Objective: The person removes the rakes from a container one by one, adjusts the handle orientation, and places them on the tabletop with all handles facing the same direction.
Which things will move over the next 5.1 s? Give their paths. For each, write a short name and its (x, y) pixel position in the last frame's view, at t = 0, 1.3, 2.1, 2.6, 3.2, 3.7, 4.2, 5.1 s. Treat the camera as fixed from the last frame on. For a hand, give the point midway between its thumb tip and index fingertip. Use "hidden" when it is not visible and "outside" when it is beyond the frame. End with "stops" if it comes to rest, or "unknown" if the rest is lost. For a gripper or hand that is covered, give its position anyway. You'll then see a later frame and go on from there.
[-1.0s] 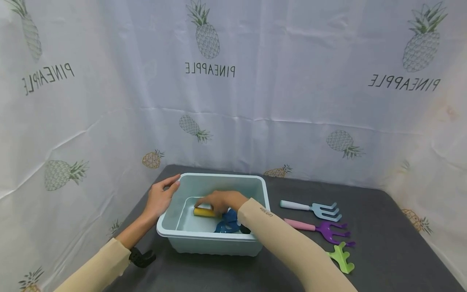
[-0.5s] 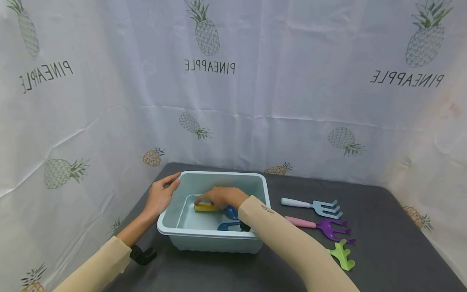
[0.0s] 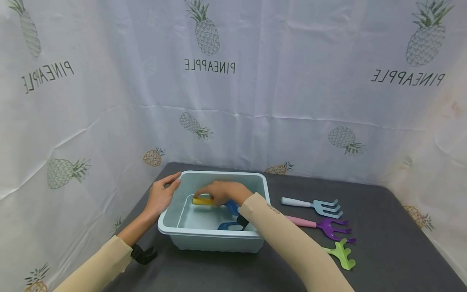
blue rake with yellow handle: (220, 204) (228, 187) (258, 192) (274, 196) (300, 202) (316, 215) (325, 234) (333, 259)
right hand: (203, 202) (208, 182) (234, 187) (252, 190) (277, 195) (295, 206) (305, 224) (309, 251)

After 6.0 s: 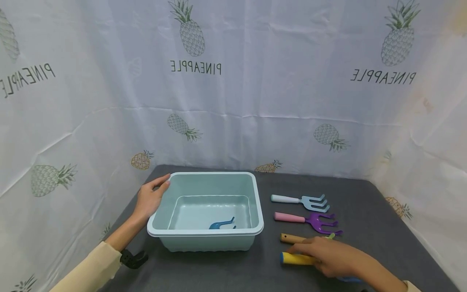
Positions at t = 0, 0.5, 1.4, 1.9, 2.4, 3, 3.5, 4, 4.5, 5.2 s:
blue rake with yellow handle: (323, 264) (339, 237) (365, 205) stops
right hand: (302, 262) (320, 232) (355, 204) (352, 206) (352, 208) (351, 198) (331, 188) (298, 180) (265, 180) (231, 190)

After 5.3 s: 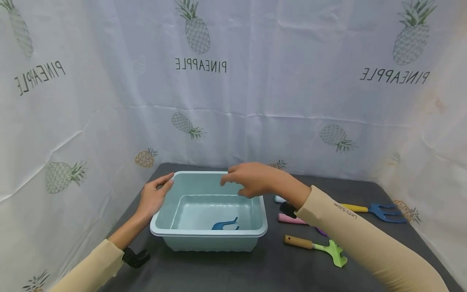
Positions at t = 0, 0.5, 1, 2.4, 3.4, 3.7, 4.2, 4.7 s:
blue rake with wooden handle: (214, 228) (214, 228) (214, 228) (214, 228) (210, 224) (210, 223) (210, 223) (211, 217)
right hand: (230, 193) (212, 203) (202, 216) (198, 230) (210, 223) (201, 223) (194, 228) (194, 222)

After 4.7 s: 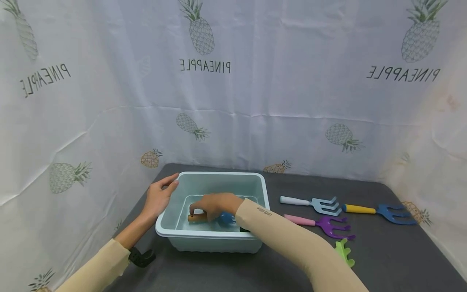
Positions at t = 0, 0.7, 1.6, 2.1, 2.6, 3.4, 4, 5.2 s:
blue rake with wooden handle: (215, 217) (215, 202) (220, 188) (230, 184) (252, 182) (280, 183) (297, 186) (341, 201)
right hand: (199, 222) (199, 204) (203, 192) (218, 186) (239, 183) (268, 187) (281, 189) (329, 203)

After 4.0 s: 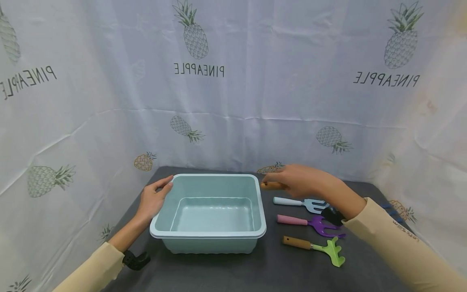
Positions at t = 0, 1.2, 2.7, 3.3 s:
blue rake with wooden handle: (289, 186) (330, 199) (372, 224) (371, 232)
right hand: (274, 189) (320, 201) (367, 226) (365, 232)

